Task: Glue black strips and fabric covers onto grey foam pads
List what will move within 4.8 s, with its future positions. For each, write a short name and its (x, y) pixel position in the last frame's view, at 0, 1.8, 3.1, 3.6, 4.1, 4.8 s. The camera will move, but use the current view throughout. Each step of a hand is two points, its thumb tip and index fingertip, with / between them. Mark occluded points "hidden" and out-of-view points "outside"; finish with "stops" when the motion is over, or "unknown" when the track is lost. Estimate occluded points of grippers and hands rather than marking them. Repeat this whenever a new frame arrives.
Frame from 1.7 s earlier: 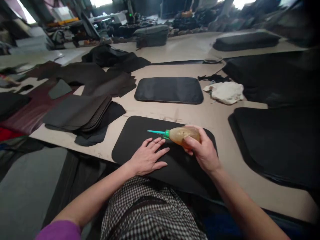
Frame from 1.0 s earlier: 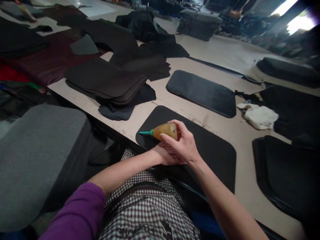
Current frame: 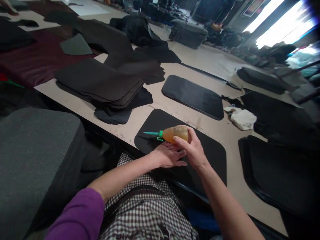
glue squeeze bottle with green nozzle: (174, 135) (283, 206) (285, 231) outside outside (272, 232)
white cloth rag: (242, 119) hidden (212, 193) (189, 206) outside (203, 208)
right hand: (175, 138)/(179, 128) (305, 220)/(281, 199) outside/(272, 217) (246, 239)/outside outside (255, 221)/(286, 218)

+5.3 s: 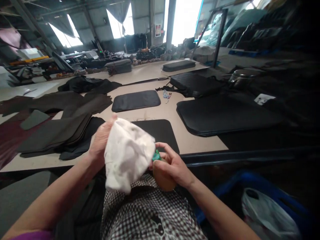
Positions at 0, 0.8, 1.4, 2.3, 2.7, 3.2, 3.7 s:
glue squeeze bottle with green nozzle: (163, 175) (168, 178) (170, 182) (177, 187) (177, 187) (165, 161) (172, 180)
white cloth rag: (126, 154) (148, 141) hidden (137, 149) (142, 166) (115, 196) (115, 188)
left hand: (121, 118)/(127, 132) (145, 158)/(149, 158) unknown
right hand: (154, 163)/(152, 148) (156, 163)/(151, 157) (156, 172)/(150, 168) (165, 184)/(155, 180) (163, 181)/(155, 177) (159, 166)/(154, 159) (161, 175)/(155, 167)

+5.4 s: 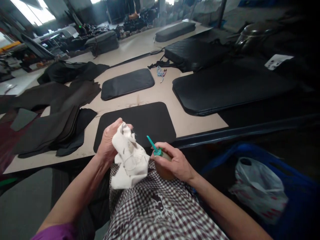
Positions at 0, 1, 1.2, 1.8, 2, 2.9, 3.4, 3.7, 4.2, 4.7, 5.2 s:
glue squeeze bottle with green nozzle: (165, 167) (180, 159) (183, 151) (163, 151) (146, 159) (144, 130) (103, 130) (100, 133) (99, 130) (105, 114) (126, 103)
right hand: (155, 158)/(152, 149) (178, 145)/(170, 139) (177, 141)/(176, 131) (153, 152)/(157, 134) (140, 162)/(143, 139) (143, 126)/(141, 127) (101, 133)/(106, 121) (98, 138)/(100, 125) (99, 136)/(96, 125) (102, 118)/(104, 107) (123, 107)/(126, 97)

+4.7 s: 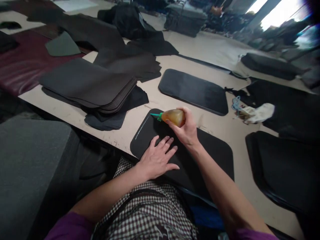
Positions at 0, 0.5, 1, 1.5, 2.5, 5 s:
glue squeeze bottle with green nozzle: (173, 118) (209, 126) (285, 166) (317, 212) (226, 201) hidden
grey foam pad: (27, 170) (27, 170) (27, 170) (27, 170) (27, 170) outside
left hand: (180, 167)/(177, 147) (179, 166)/(178, 148) (177, 165)/(180, 149) (177, 165)/(179, 149) (178, 150)/(173, 137) (52, 169)/(52, 172)
right hand: (167, 121)/(177, 109) (202, 128)/(213, 118) (268, 164)/(290, 159) (299, 206)/(319, 199) (220, 202)/(226, 186) unknown

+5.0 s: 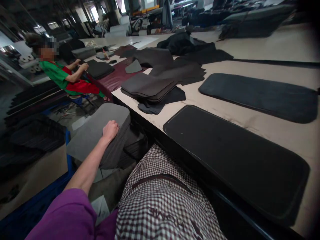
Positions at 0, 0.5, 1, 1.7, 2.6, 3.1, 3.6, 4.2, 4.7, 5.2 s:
grey foam pad: (98, 130) (125, 127) (166, 122) (184, 132) (225, 122) (236, 141) (226, 142) (230, 148) (228, 150) (224, 150)

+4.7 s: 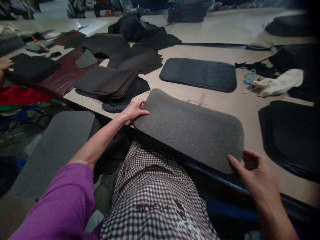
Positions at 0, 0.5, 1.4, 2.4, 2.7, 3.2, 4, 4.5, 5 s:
glue squeeze bottle with green nozzle: outside outside outside outside outside outside outside outside (240, 126)
grey foam pad: (190, 130) (187, 131) (188, 124) stops
left hand: (148, 113)/(147, 107) (148, 114)/(147, 100) (175, 132)/(182, 121) (153, 139)/(160, 126) (153, 139)/(161, 126) (153, 135)/(161, 125) (168, 118)/(170, 107) (168, 118)/(170, 108) (183, 131)/(183, 118)
right hand: (227, 156)/(242, 154) (230, 157)/(248, 147) (199, 143)/(187, 138) (155, 107)/(151, 99) (155, 103)/(155, 93) (173, 105)/(178, 94) (256, 159)/(262, 153) outside (239, 130)/(248, 113)

